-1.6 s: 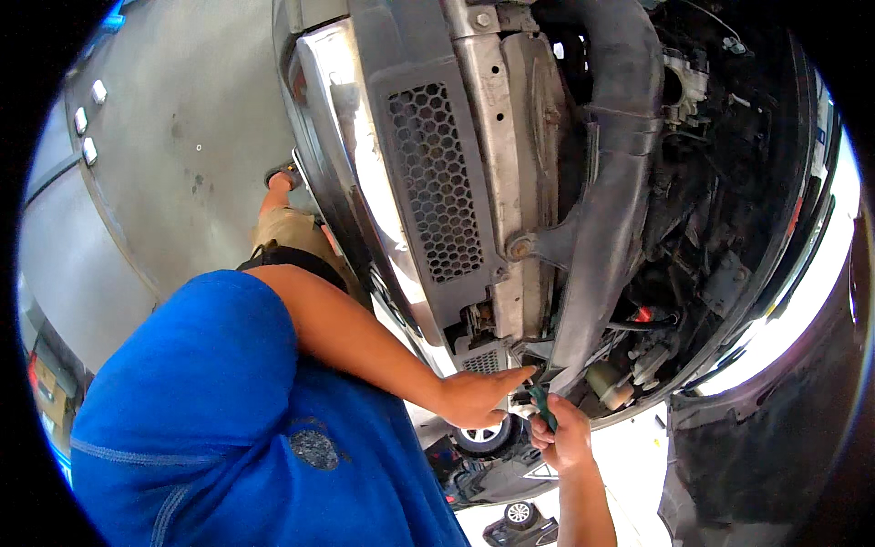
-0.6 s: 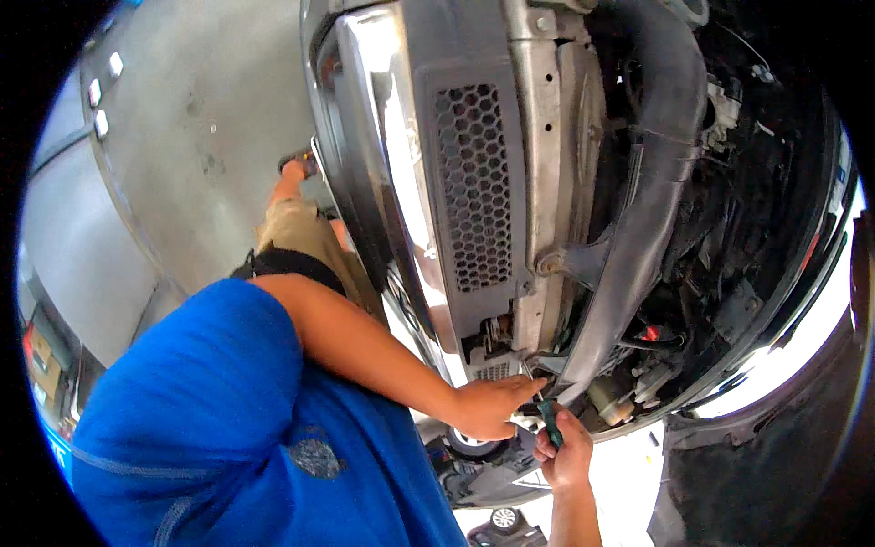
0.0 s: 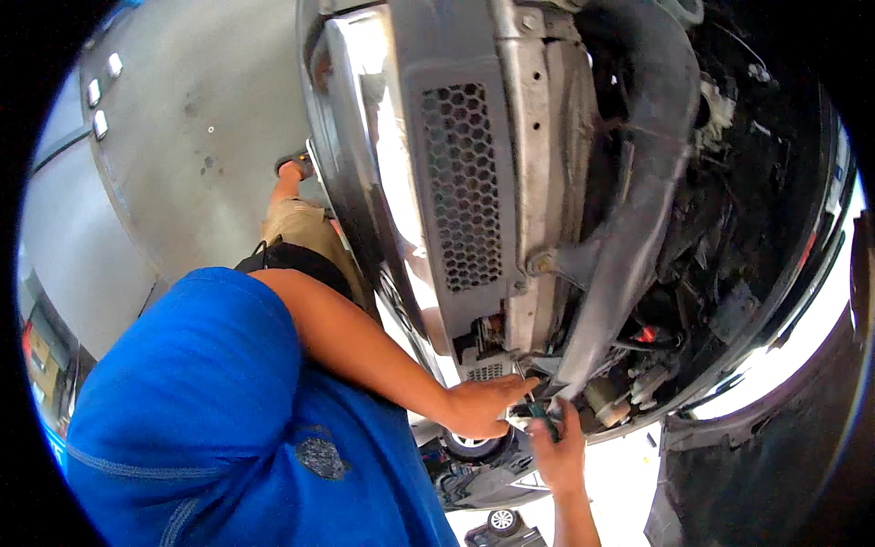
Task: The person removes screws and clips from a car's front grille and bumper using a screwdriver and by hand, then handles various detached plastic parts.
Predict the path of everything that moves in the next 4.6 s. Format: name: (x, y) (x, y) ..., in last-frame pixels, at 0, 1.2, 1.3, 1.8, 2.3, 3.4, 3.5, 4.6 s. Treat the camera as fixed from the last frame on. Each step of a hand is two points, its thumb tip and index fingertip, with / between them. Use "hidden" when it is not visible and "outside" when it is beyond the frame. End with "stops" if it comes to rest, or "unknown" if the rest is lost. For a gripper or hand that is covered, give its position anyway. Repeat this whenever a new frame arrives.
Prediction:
green-handled screwdriver: (537, 410) (551, 409) (548, 401) (556, 409) (552, 414) (548, 409) (548, 409) (563, 402)
left hand: (501, 427)/(534, 377) (511, 423)/(541, 374) (511, 422)/(540, 373) (516, 423)/(544, 372) (514, 436)/(549, 381) (516, 428)/(547, 373) (516, 427)/(548, 372) (518, 422)/(566, 353)
right hand: (544, 422)/(551, 407) (554, 432)/(573, 417) (559, 423)/(569, 418) (578, 421)/(576, 422) (561, 440)/(580, 433) (549, 429)/(569, 415) (545, 431)/(567, 415) (561, 425)/(578, 408)

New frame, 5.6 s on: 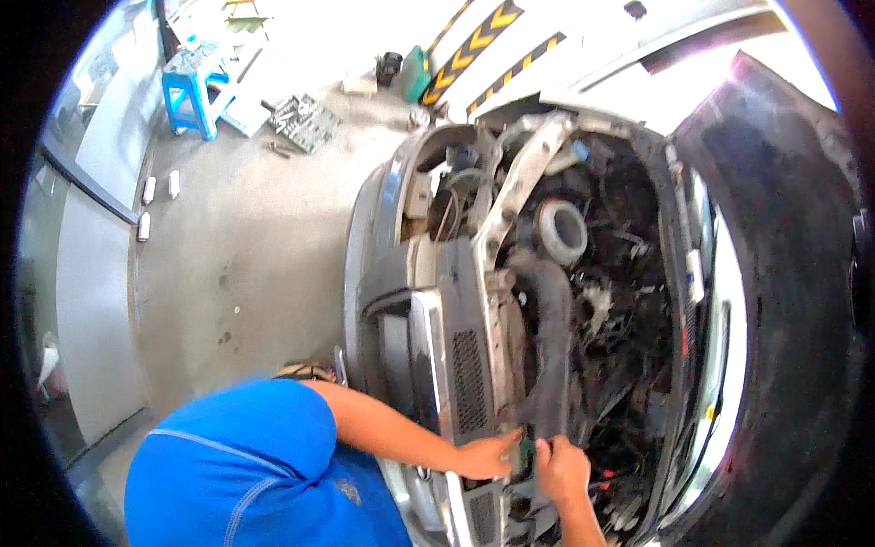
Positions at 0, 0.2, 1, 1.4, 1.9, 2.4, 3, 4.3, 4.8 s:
left hand: (510, 468)/(519, 428) (508, 466)/(518, 429) (533, 462)/(552, 463) (536, 463)/(546, 463) (536, 443)/(548, 445) (542, 448)/(552, 456) (549, 451)/(563, 458) (561, 436)/(578, 436) (553, 447)/(570, 449)
right hand: (539, 450)/(552, 452) (528, 465)/(539, 444) (539, 435)/(570, 423) (549, 419)/(566, 416) (573, 396)/(589, 401) (578, 387)/(607, 395) (592, 392)/(617, 403) (599, 380)/(614, 389) (599, 392)/(615, 399)

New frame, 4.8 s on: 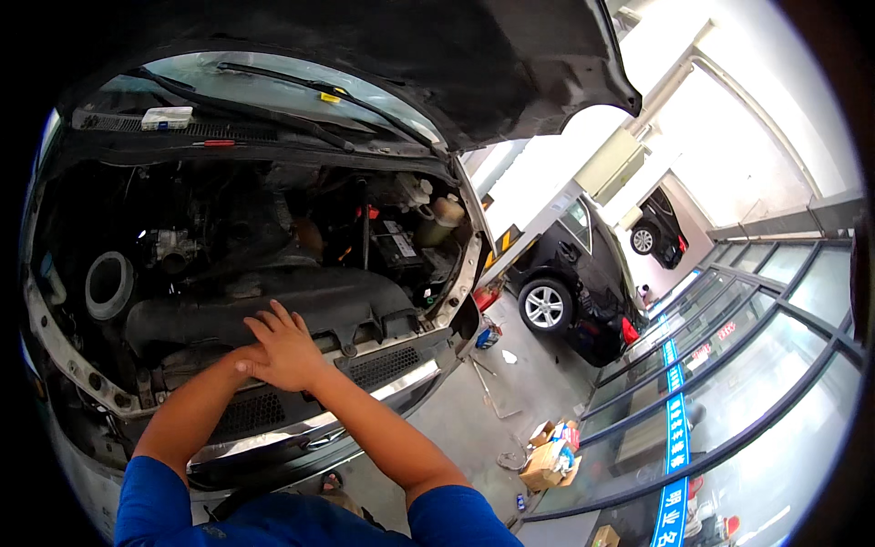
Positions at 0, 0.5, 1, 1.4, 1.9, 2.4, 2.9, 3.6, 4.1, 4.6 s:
green-handled screwdriver: hidden hidden hidden hidden (268, 400) (274, 416) (271, 420) (271, 418) (274, 417) (283, 413)
left hand: (314, 375)/(320, 347) (305, 380)/(316, 352) (300, 401)/(310, 375) (304, 399)/(312, 370) (283, 416)/(282, 401) (286, 420)/(287, 411) (287, 420)/(289, 408) (286, 419)/(291, 405) (282, 421)/(288, 405) (289, 420)/(294, 404)
right hand: (241, 367)/(257, 318) (241, 364)/(261, 314) (231, 365)/(257, 326) (244, 382)/(248, 343) (290, 408)/(273, 398) (289, 423)/(272, 401) (278, 418)/(270, 404) (274, 416)/(270, 398) (274, 415)/(277, 396) (284, 412)/(291, 395)

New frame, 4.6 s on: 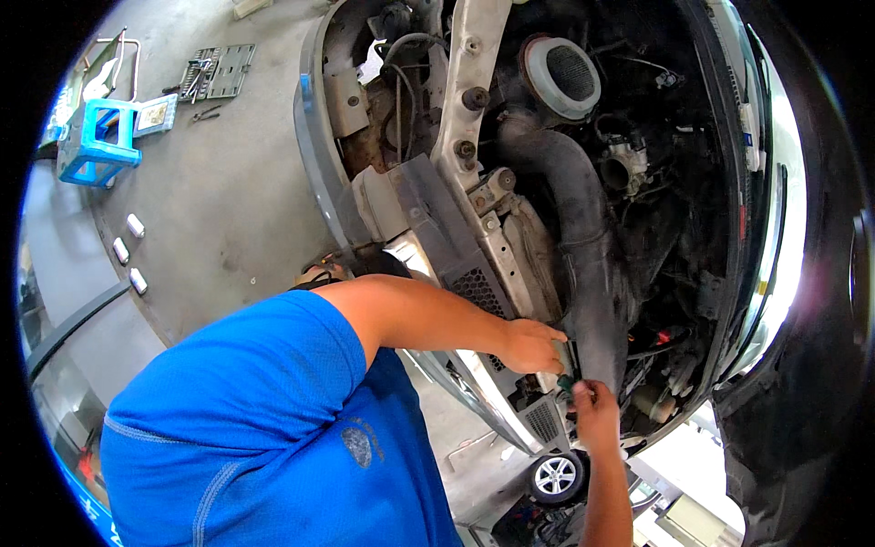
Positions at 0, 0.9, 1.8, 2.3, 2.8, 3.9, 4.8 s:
green-handled screwdriver: (565, 382) (569, 375) (564, 371) (604, 385) (368, 401) (538, 284) hidden
left hand: (540, 368)/(558, 370) (538, 367)/(556, 365) (472, 384)/(480, 379) (473, 375)/(479, 371) (384, 330)/(394, 323) outside outside
right hand: (575, 392)/(585, 386) (577, 383)/(586, 391) (566, 384)/(575, 372) (604, 397)/(611, 391) (366, 414)/(366, 402) (514, 257)/(531, 279) (506, 226)/(536, 253)

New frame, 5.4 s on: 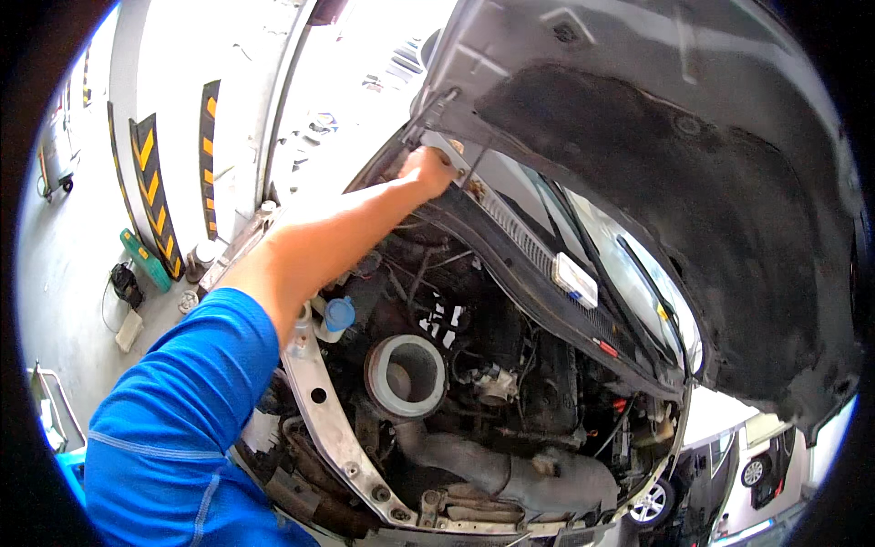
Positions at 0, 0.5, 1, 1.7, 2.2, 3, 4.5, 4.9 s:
left hand: (451, 170)/(444, 167) (439, 331)/(446, 319) outside unknown

